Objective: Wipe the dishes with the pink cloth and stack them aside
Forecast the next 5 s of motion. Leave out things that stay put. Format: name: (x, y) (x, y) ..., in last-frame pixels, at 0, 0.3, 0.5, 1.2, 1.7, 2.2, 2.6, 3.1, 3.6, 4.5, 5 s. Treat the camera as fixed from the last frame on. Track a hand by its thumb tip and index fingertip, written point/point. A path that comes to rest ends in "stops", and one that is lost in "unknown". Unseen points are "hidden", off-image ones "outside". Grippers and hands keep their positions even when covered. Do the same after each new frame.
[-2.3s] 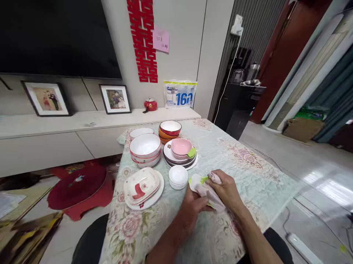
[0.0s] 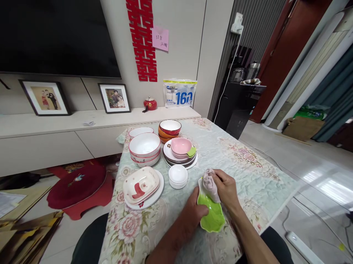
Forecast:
green and white cabbage-shaped dish: (211, 208) (211, 214) (211, 212) (208, 208) (205, 198) (207, 201) (208, 200) (206, 193) (204, 195) (207, 200) (203, 193)
pink cloth: (210, 186) (211, 197) (209, 194) (207, 192) (227, 171) (201, 176) (207, 183) (205, 178) (199, 178) (204, 177) (217, 172)
left hand: (211, 213)/(212, 188) (216, 213)/(216, 189) (213, 208)/(213, 185) (206, 200)/(199, 176) (201, 204)/(196, 177) (203, 202)/(200, 173) (201, 199)/(199, 174) (205, 193)/(201, 177) (201, 187)/(203, 184) (211, 199)/(209, 187) (206, 206)/(204, 186)
right hand: (210, 174)/(206, 174) (207, 185)/(199, 180) (206, 181)/(200, 180) (205, 180)/(205, 187) (237, 165)/(235, 168) (209, 179)/(207, 174) (207, 187)/(207, 190) (210, 181)/(204, 179) (209, 182)/(200, 177) (206, 183)/(205, 172) (221, 169)/(218, 167)

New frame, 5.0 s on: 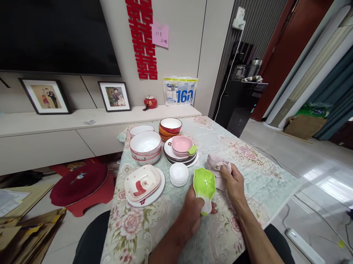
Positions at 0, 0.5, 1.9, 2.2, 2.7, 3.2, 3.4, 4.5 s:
green and white cabbage-shaped dish: (205, 191) hidden (215, 193) (213, 183) (206, 182) (209, 184) (210, 186) (212, 182)
pink cloth: (218, 169) (202, 179) (220, 171) (224, 175) (217, 171) (209, 178) (213, 168) (224, 176)
right hand: (222, 166)/(219, 165) (204, 185)/(197, 182) (222, 164)/(217, 171) (224, 161)/(220, 165) (214, 170)/(211, 164) (209, 173)/(204, 168) (217, 167)/(212, 163) (221, 162)/(217, 165)

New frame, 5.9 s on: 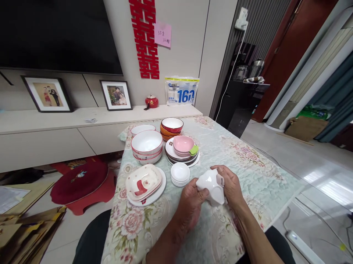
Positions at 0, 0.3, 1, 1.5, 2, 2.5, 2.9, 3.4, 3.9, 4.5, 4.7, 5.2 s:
green and white cabbage-shaped dish: (211, 186) (204, 182) (198, 177) (199, 182) (201, 179) (207, 190) (215, 189) (209, 187) (203, 186) (204, 185) (211, 183) (214, 189)
pink cloth: (220, 180) (212, 178) (213, 183) (209, 171) (213, 171) (210, 184) (223, 176) (217, 174) (208, 173) (208, 172) (219, 174) (215, 170)
left hand: (210, 190)/(209, 182) (210, 188)/(208, 180) (200, 181)/(193, 168) (203, 182)/(202, 169) (207, 184)/(206, 171) (216, 196)/(217, 193) (220, 200)/(221, 197) (214, 193)/(217, 186) (210, 188)/(213, 179) (210, 189)/(212, 181) (214, 192)/(216, 194) (219, 198)/(220, 194)
right hand: (218, 168)/(211, 169) (215, 175)/(209, 165) (215, 168)/(208, 166) (212, 173)/(210, 162) (215, 170)/(211, 160) (211, 176)/(203, 171) (221, 166)/(217, 164) (219, 168)/(215, 163) (214, 175)/(207, 166) (213, 175)/(206, 168) (222, 168)/(217, 164) (222, 169)/(215, 166)

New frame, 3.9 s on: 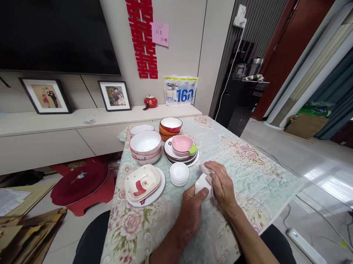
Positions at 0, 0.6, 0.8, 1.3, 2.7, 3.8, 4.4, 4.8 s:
green and white cabbage-shaped dish: (202, 186) (203, 185) (210, 182) (214, 189) (197, 179) (205, 182) (213, 188) (199, 186)
pink cloth: (207, 172) (207, 171) (219, 173) (215, 170) (207, 181) (224, 182) (225, 179) (203, 176)
left hand: (210, 188)/(212, 179) (209, 189)/(211, 181) (213, 192)/(215, 193) (218, 198)/(220, 193) (196, 178)/(200, 171) (199, 182)/(203, 171) (218, 197)/(217, 186) (205, 185)/(204, 171)
right hand: (213, 175)/(206, 166) (212, 174)/(205, 168) (221, 167)/(216, 163) (221, 169)/(215, 166) (209, 181)/(205, 180) (224, 167)/(222, 168) (221, 165)/(218, 163) (210, 181)/(201, 173)

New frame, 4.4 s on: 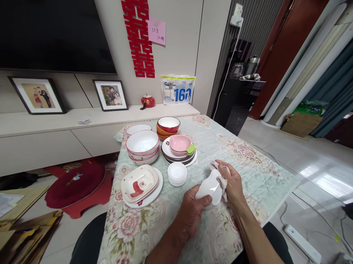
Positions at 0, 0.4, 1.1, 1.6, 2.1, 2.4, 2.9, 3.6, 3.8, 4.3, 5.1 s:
green and white cabbage-shaped dish: (211, 188) (197, 185) (200, 179) (206, 182) (207, 178) (203, 179) (200, 194) (205, 199) (206, 185) (200, 179) (204, 193)
pink cloth: (222, 178) (201, 176) (210, 175) (222, 191) (221, 188) (216, 198) (203, 186) (216, 200) (221, 189) (222, 194) (209, 176)
left hand: (215, 197)/(215, 186) (203, 185)/(202, 171) (203, 185)/(202, 171) (202, 185)/(204, 175) (212, 196)/(199, 171) (208, 185)/(207, 173) (196, 177)/(206, 178) (199, 178)/(217, 191) (207, 187)/(208, 179) (210, 189)/(199, 173) (193, 176)/(210, 183)
right hand: (218, 165)/(215, 163) (207, 181)/(198, 172) (211, 174)/(208, 171) (214, 167)/(210, 168) (215, 166)/(212, 168) (209, 171)/(206, 176) (201, 187)/(195, 183) (210, 175)/(204, 170) (218, 173)/(213, 171) (212, 177)/(211, 182) (208, 175)/(206, 174)

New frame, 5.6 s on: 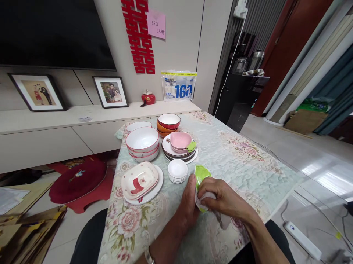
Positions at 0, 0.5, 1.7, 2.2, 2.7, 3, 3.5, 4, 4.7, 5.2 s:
green and white cabbage-shaped dish: (202, 185) (203, 192) (202, 182) (202, 188) (198, 180) (200, 181) (201, 181) (201, 184) (203, 183) (202, 188)
pink cloth: (215, 205) (208, 170) (222, 215) (204, 174) (207, 192) (207, 191) (211, 199) (208, 187) (216, 186) (207, 175)
left hand: (197, 184)/(197, 179) (196, 174)/(214, 191) (197, 177)/(201, 167) (199, 181)/(206, 182) (194, 174)/(200, 168) (198, 176)/(205, 175) (199, 176)/(206, 180) (197, 175)/(206, 184) (206, 184)/(205, 176) (205, 199)/(206, 177)
right hand: (206, 198)/(200, 202) (211, 171)/(206, 169) (204, 201)/(200, 204) (207, 174)/(203, 175) (205, 195)/(195, 190) (205, 189)/(197, 187) (204, 203)/(201, 202) (206, 184)/(200, 184) (211, 172)/(209, 171) (208, 175)/(202, 170)

